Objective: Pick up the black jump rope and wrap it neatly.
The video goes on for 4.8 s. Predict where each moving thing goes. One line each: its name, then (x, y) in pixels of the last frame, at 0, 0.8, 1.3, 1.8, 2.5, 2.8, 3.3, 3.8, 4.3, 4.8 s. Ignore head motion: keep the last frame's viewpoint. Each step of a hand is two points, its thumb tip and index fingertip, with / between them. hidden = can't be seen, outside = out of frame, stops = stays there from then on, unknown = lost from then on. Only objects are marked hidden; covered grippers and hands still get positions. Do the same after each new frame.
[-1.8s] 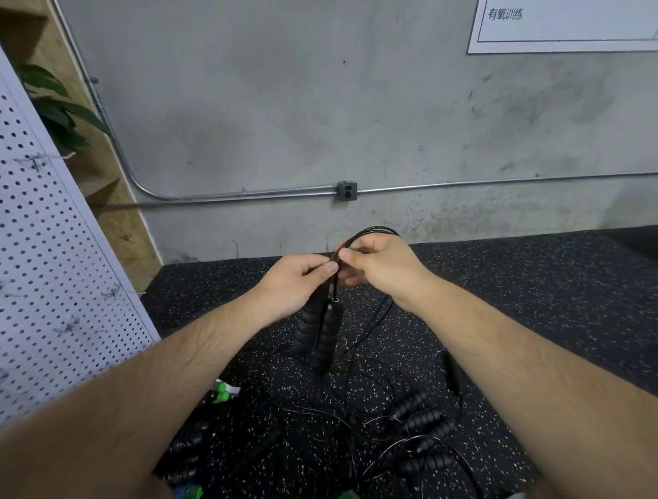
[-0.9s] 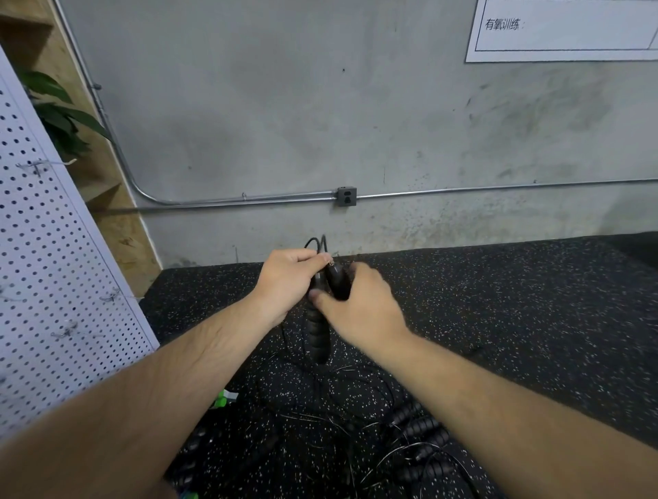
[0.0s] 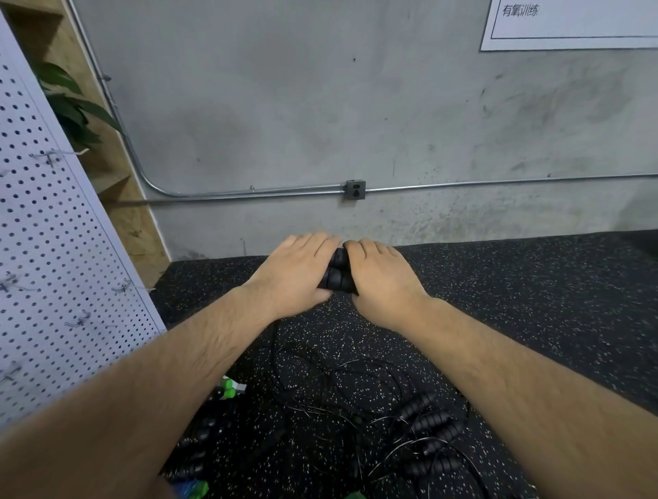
black jump rope with foam handles: (338, 272) (339, 260) (317, 244) (299, 238) (290, 265) (305, 280) (317, 277) (328, 279) (299, 245) (330, 305)
left hand: (333, 288)/(340, 233) (344, 282)/(356, 238) (317, 265)/(328, 225) (296, 257)/(299, 214) (282, 288)/(304, 249) (294, 302)/(318, 271) (309, 297)/(308, 240) (322, 302)/(320, 253) (297, 265)/(285, 225) (323, 322)/(326, 275)
right hand: (354, 289)/(347, 249) (348, 271)/(360, 217) (239, 322)/(251, 289) (224, 305)/(234, 273) (330, 276)/(330, 286) (338, 273)/(340, 281) (350, 262)/(341, 263) (359, 245)/(348, 243) (318, 292)/(321, 314) (359, 260)/(360, 265)

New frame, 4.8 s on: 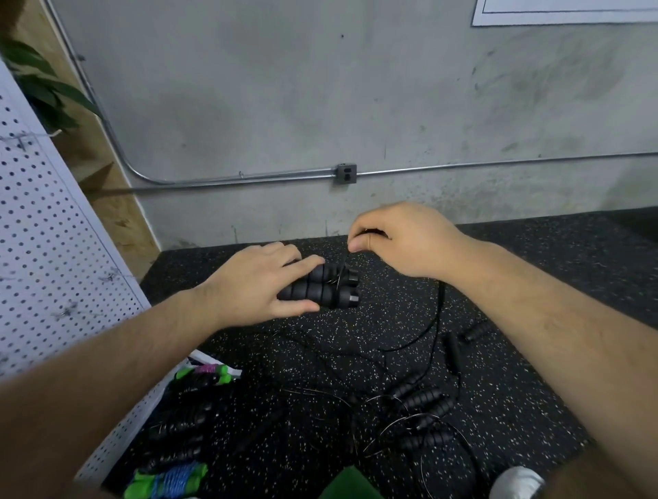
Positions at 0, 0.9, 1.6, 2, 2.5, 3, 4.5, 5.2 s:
black jump rope with foam handles: (321, 286) (301, 249) (348, 286) (325, 241) (319, 262) (355, 266) (344, 244) (317, 285)
left hand: (314, 304)/(317, 257) (300, 269)/(289, 230) (342, 309)/(345, 256) (321, 263)/(314, 210) (316, 286)/(326, 239) (343, 296)/(347, 238) (331, 273)/(328, 219) (306, 303)/(322, 259)
right hand: (349, 240)/(349, 245) (328, 281)/(329, 300) (356, 237)/(354, 244) (326, 275)/(327, 296) (335, 245)/(343, 251) (353, 248)/(364, 246) (343, 273)/(343, 297) (327, 270)/(335, 274)

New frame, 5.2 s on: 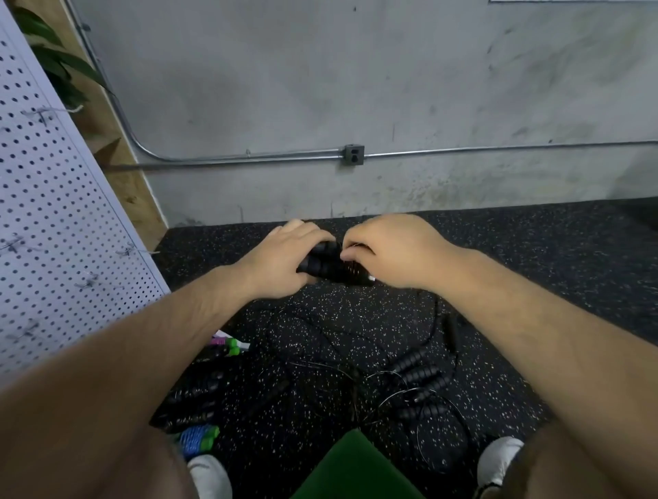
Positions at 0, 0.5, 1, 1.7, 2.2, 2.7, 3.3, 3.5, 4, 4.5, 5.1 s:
black jump rope with foam handles: (329, 263) (370, 239) (321, 237) (376, 244) (325, 188) (319, 185) (322, 188) (324, 190) (325, 193) (319, 190) (318, 189)
left hand: (317, 280)/(333, 240) (346, 275)/(349, 213) (299, 258)/(309, 216) (354, 276)/(352, 200) (320, 212)/(308, 171) (312, 201)/(311, 171) (307, 197)/(308, 170) (310, 197)/(311, 171) (311, 198)/(312, 173) (307, 197)/(306, 171) (305, 196)/(304, 172)
right hand: (340, 250)/(347, 254) (364, 246)/(363, 260) (311, 296)/(321, 316) (370, 230)/(368, 236) (318, 243)/(316, 245) (317, 234)/(313, 205) (341, 232)/(337, 230) (341, 231)/(338, 232) (330, 232)/(332, 230) (323, 231)/(323, 240) (327, 232)/(322, 228)

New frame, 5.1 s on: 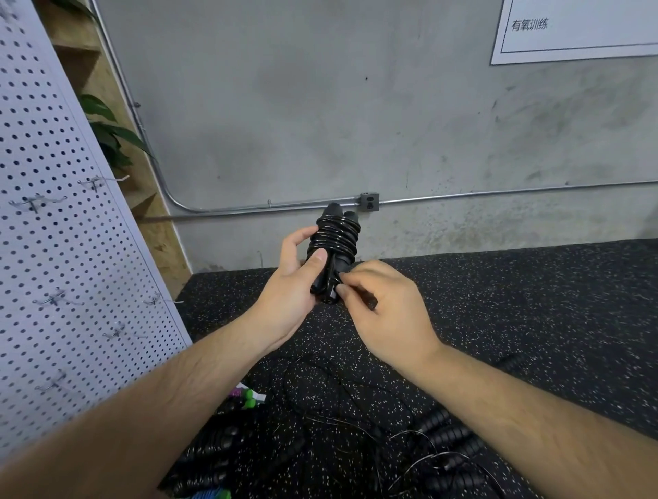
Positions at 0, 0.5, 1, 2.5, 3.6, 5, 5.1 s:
black jump rope with foam handles: (334, 245) (338, 239) (344, 240) (344, 234) (343, 240) (315, 283) (296, 287)
left hand: (322, 252)/(321, 229) (326, 262)/(326, 223) (337, 282)/(336, 224) (330, 258)/(330, 223) (339, 272)/(328, 225) (284, 273)/(290, 253) (272, 279)/(277, 253)
right hand: (343, 287)/(339, 283) (342, 275)/(345, 275) (352, 275)/(349, 274) (357, 264)/(351, 248) (348, 270)/(344, 268) (319, 307)/(309, 251) (303, 310)/(293, 255)

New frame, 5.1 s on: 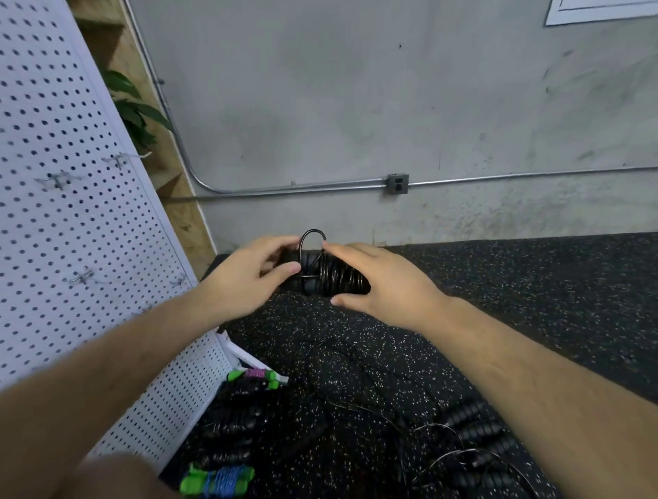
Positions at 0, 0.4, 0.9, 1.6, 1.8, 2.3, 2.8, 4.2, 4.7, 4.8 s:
black jump rope with foam handles: (324, 274) (248, 331) (227, 389) (249, 393) stops
black jump rope with foam handles: hidden hidden hidden (364, 377) (364, 377) (364, 377) (394, 413) (411, 220) (395, 179) (400, 170)
left hand: (299, 266)/(305, 237) (243, 346)/(237, 301) (223, 393)/(220, 361) (282, 399)/(289, 402) (339, 416)/(340, 417) (367, 451)/(370, 419) (377, 428)/(383, 391) (372, 233)/(368, 247) (346, 198)/(353, 212) (358, 191)/(365, 205)
right hand: (332, 300)/(323, 240) (254, 349)/(249, 300) (232, 400)/(230, 363) (302, 398)/(303, 377) (341, 419)/(342, 399) (384, 448)/(386, 431) (407, 429)/(399, 424) (453, 230)/(445, 246) (441, 255)/(442, 268) (439, 259)/(439, 273)

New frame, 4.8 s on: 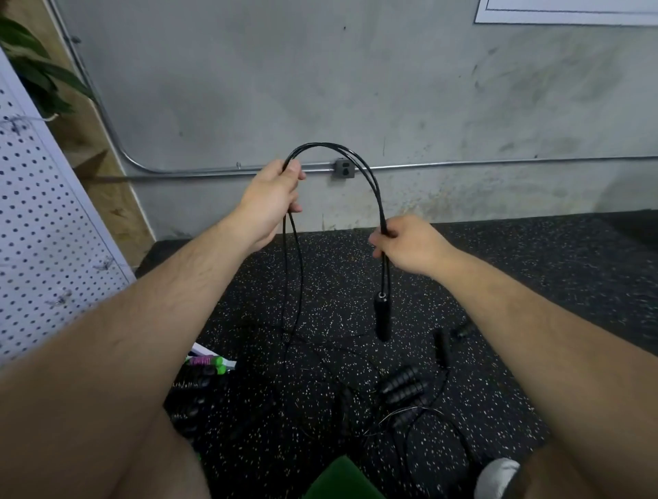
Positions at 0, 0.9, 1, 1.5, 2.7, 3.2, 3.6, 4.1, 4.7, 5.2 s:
black jump rope with foam handles: (337, 148) (354, 168) (348, 155) (349, 225) (319, 203) (332, 231) (333, 226) (342, 218) (346, 225) (327, 237)
left hand: (293, 165)/(300, 179) (299, 208)/(296, 234) (305, 205)/(302, 228) (361, 256)/(362, 274) (316, 196)/(333, 205) (335, 247)/(345, 256) (326, 190)/(336, 197) (339, 219)/(349, 225) (345, 248)/(355, 246) (326, 193)/(338, 196)
right hand: (370, 231)/(372, 245) (405, 183)/(389, 192) (391, 198)/(376, 211) (378, 157)/(359, 183) (312, 230)/(313, 236) (342, 199)/(342, 203) (329, 233)/(328, 241) (350, 211)/(345, 207) (351, 187)/(349, 203) (322, 255)/(329, 262)

